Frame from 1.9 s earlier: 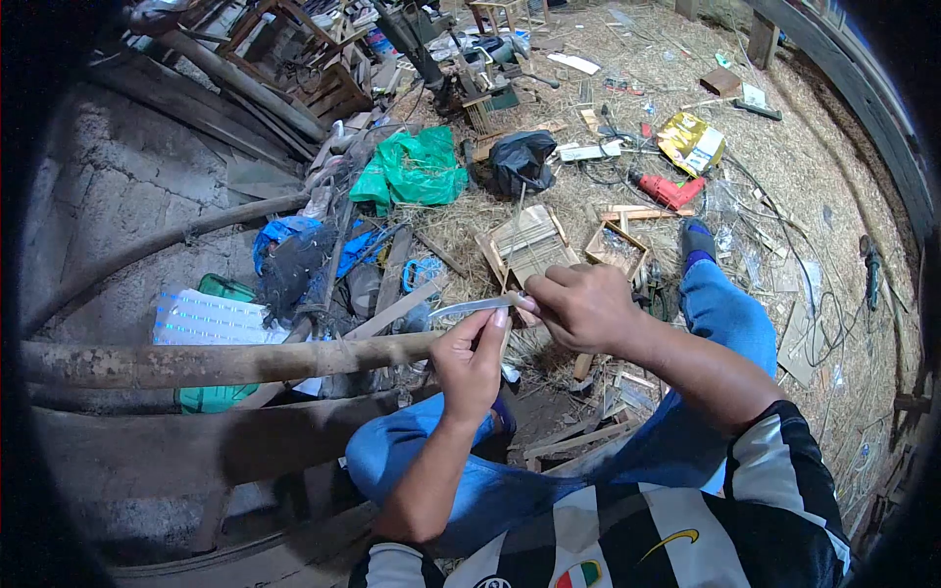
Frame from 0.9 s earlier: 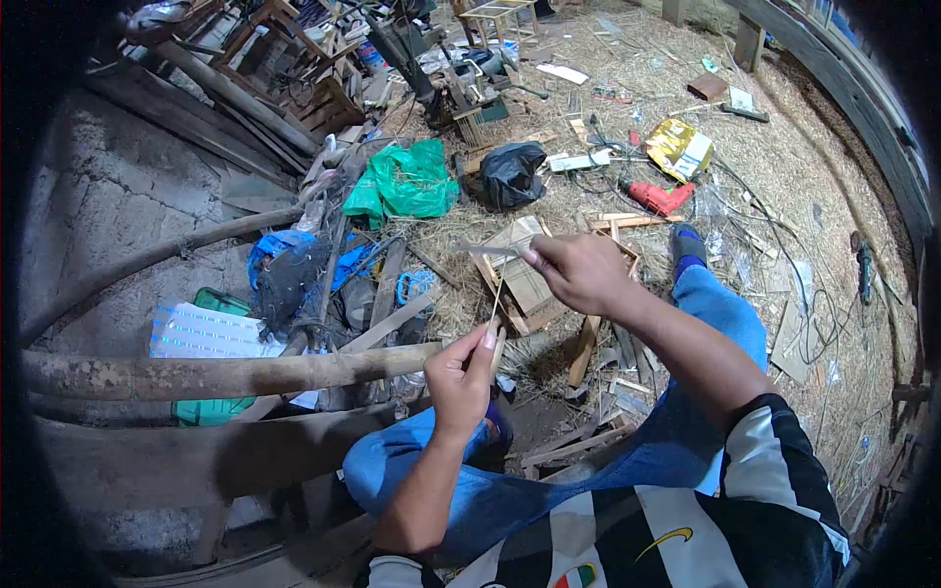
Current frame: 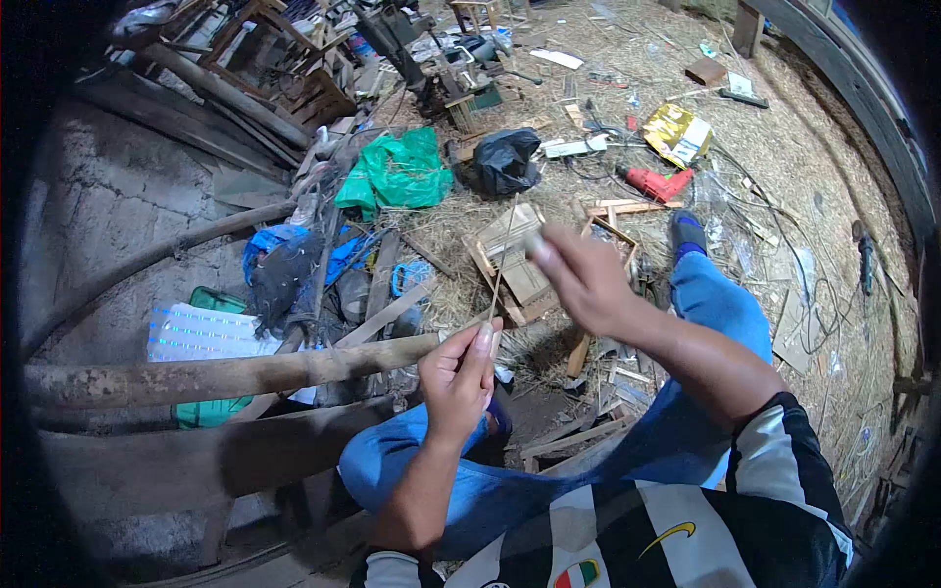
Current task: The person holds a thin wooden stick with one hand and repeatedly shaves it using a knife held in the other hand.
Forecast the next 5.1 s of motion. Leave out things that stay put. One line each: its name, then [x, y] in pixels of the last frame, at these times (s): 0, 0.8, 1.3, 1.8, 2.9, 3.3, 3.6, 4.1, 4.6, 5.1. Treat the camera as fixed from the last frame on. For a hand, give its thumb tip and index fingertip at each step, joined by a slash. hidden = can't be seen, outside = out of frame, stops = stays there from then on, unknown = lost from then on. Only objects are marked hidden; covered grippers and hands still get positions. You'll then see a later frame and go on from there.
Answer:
knife with black handle: [522, 245] [489, 302] [519, 222] [513, 212] [495, 275] [489, 290] [490, 269] [512, 224] [532, 190] [523, 190]
thin wooden stick: [497, 285] [487, 287] [493, 291] [492, 293] [478, 292] [477, 303] [478, 299] [485, 293] [507, 303] [513, 286]
left hand: [484, 334]/[498, 322] [470, 332]/[489, 325] [477, 337]/[494, 332] [474, 338]/[490, 333] [475, 335]/[475, 324] [476, 335]/[473, 323] [474, 335]/[469, 322] [476, 338]/[472, 327] [488, 343]/[488, 332] [505, 333]/[507, 316]
right hand: [533, 249]/[543, 254] [517, 298]/[528, 292] [536, 229]/[549, 234] [535, 231]/[550, 235] [523, 288]/[530, 276] [525, 295]/[525, 281] [524, 278]/[522, 270] [537, 238]/[540, 231] [529, 211]/[543, 234] [532, 204]/[542, 214]

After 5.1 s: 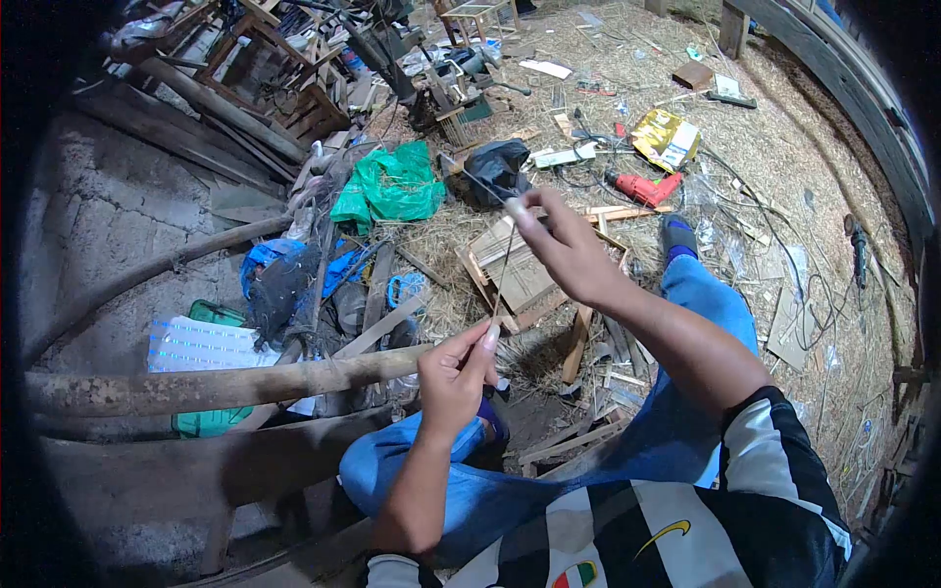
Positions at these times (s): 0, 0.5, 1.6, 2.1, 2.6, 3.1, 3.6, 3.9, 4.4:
knife with black handle: [506, 200] [475, 319] [502, 216] [488, 258] [478, 292] [476, 286] [500, 224] [475, 292] [480, 296]
thin wooden stick: [500, 293] [470, 301] [486, 307] [484, 309] [479, 314] [470, 318] [470, 316] [470, 319] [476, 322]
left hand: [492, 338]/[495, 321] [472, 332]/[474, 320] [475, 338]/[488, 334] [481, 325]/[493, 320] [476, 331]/[488, 326] [466, 333]/[478, 328] [464, 336]/[478, 332] [465, 329]/[483, 332] [470, 334]/[486, 332]
right hand: [514, 213]/[524, 222] [507, 324]/[517, 308] [506, 238]/[522, 250] [501, 269]/[519, 268] [503, 291]/[523, 284] [499, 279]/[515, 273] [523, 237]/[539, 238] [502, 297]/[517, 290] [500, 301]/[520, 295]

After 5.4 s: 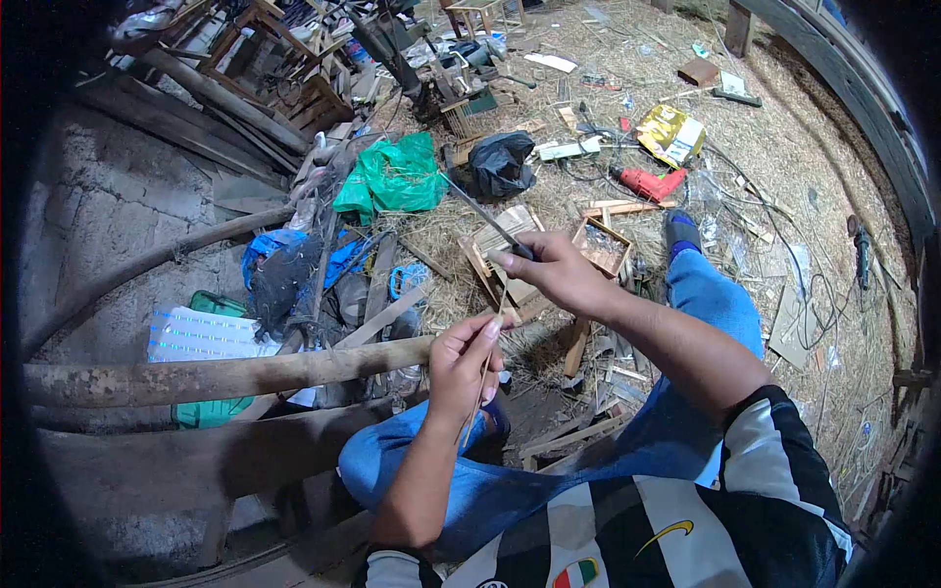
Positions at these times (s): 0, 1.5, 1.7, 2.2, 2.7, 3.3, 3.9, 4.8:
knife with black handle: [506, 237] [481, 290] [510, 244] [468, 307] [500, 239] [505, 235] [487, 270] [474, 297]
thin wooden stick: [497, 322] [482, 313] [478, 314] [479, 319] stops
left hand: [495, 324]/[509, 323] [480, 316]/[484, 306] [475, 322]/[479, 307] [474, 324]/[477, 313] [473, 327]/[477, 316] [477, 326]/[482, 319] [476, 322]/[482, 314] [470, 323]/[487, 325]
right hand: [498, 260]/[516, 276] [509, 294]/[525, 285] [523, 253]/[541, 251] [495, 312]/[509, 299] [519, 248]/[537, 251] [521, 241]/[539, 242] [510, 271]/[524, 268] [500, 299]/[519, 290]

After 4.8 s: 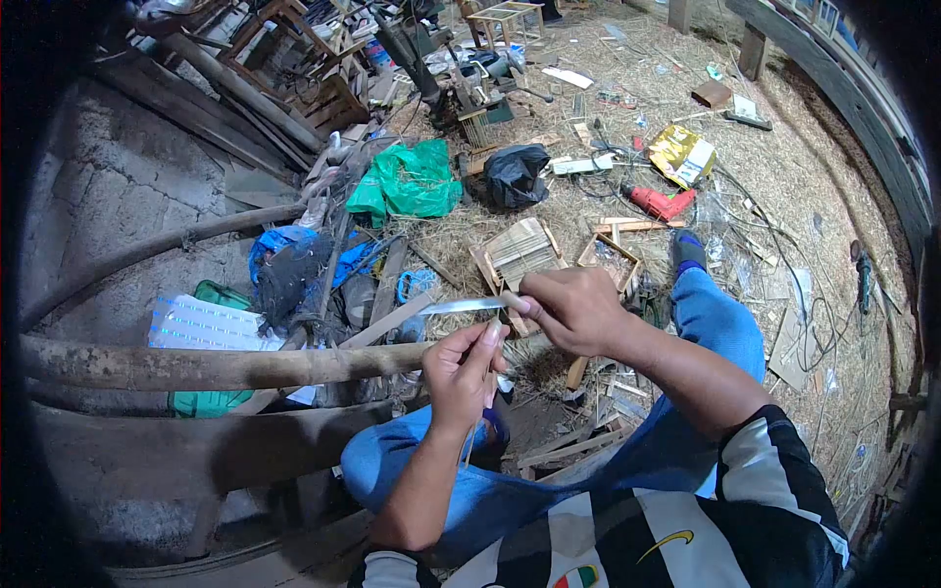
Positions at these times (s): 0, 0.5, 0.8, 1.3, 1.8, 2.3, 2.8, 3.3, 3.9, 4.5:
knife with black handle: [494, 303] [500, 291] [493, 304] [496, 301] [528, 251] [495, 316] [504, 294] [517, 259] [506, 278] [507, 268]
thin wooden stick: [494, 329] [492, 331] [492, 330] [493, 332] [503, 337] [488, 331] [487, 325] [487, 324] [478, 327] [452, 343]
left hand: [488, 329]/[504, 331] [490, 332]/[502, 330] [490, 330]/[506, 333] [489, 330]/[504, 334] [504, 333]/[519, 331] [486, 329]/[491, 315] [484, 332]/[492, 317] [485, 331]/[492, 318] [475, 327]/[486, 316] [441, 320]/[458, 319]
right hand: [520, 306]/[537, 299] [521, 292]/[537, 290] [521, 304]/[536, 301] [518, 301]/[538, 300] [513, 280]/[534, 289] [524, 319]/[537, 312] [523, 302]/[542, 296] [538, 265]/[554, 271] [529, 280]/[546, 277] [511, 287]/[521, 305]

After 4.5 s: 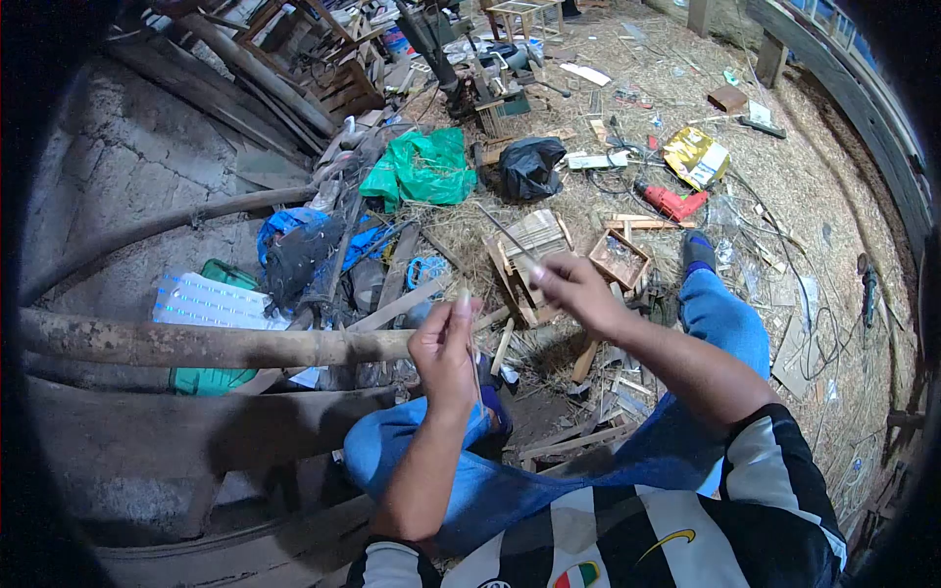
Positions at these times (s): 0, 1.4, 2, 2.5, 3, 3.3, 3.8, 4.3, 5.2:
knife with black handle: [526, 253] [544, 240] [504, 301] [512, 289] [548, 214] [536, 251] [507, 307] [540, 243] [515, 266]
thin wooden stick: [469, 325] [515, 328] [504, 302] [508, 299] [499, 300] [528, 308] [508, 289] [501, 290] [507, 297]
left hand: [459, 302]/[475, 301] [501, 335]/[516, 345] [497, 311]/[512, 310] [504, 312]/[511, 302] [495, 316]/[505, 314] [521, 319]/[529, 320] [507, 315]/[514, 303] stops
right hand: [530, 272]/[538, 291] [547, 266]/[560, 257] [530, 308]/[546, 297] [537, 294]/[554, 284] [559, 234]/[565, 251] [523, 279]/[538, 291] [534, 313]/[547, 303] [554, 255]/[571, 256] [538, 270]/[554, 269]

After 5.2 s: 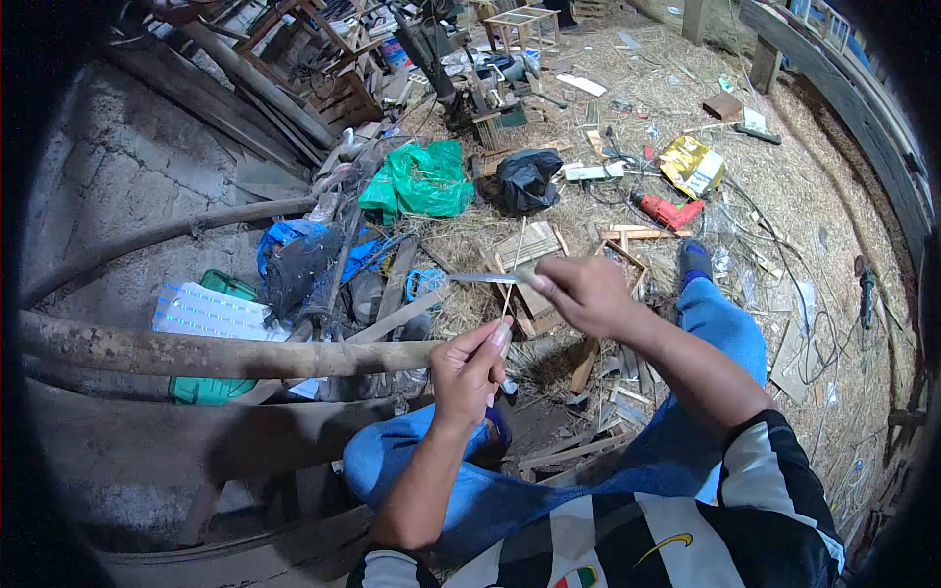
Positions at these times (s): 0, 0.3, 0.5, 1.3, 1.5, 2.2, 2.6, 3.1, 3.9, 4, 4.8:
knife with black handle: [512, 279] [533, 247] [538, 243] [543, 223] [524, 274] [522, 280] [520, 286] [540, 245] [506, 314] [507, 317] [510, 301]
thin wooden stick: [504, 310] [501, 309] [498, 313] [535, 318] [510, 313] [510, 318] [503, 316] [489, 323] [509, 324] [508, 326] [500, 323]
left hand: [501, 332]/[508, 320] [497, 328]/[505, 317] [493, 329]/[502, 319] [529, 333]/[540, 335] [509, 322]/[524, 322] [509, 334]/[516, 327] [501, 324]/[511, 321] [487, 329]/[502, 331] [506, 325]/[516, 321] [510, 328]/[519, 322] [500, 330]/[504, 324]
right hand: [535, 283]/[551, 282] [549, 247]/[564, 252] [550, 244]/[568, 249] [545, 248]/[553, 267] [545, 283]/[552, 281] [541, 282]/[560, 281] [540, 288]/[554, 283] [544, 260]/[559, 271] [533, 316]/[550, 309] [534, 321]/[551, 313] [534, 306]/[548, 300]

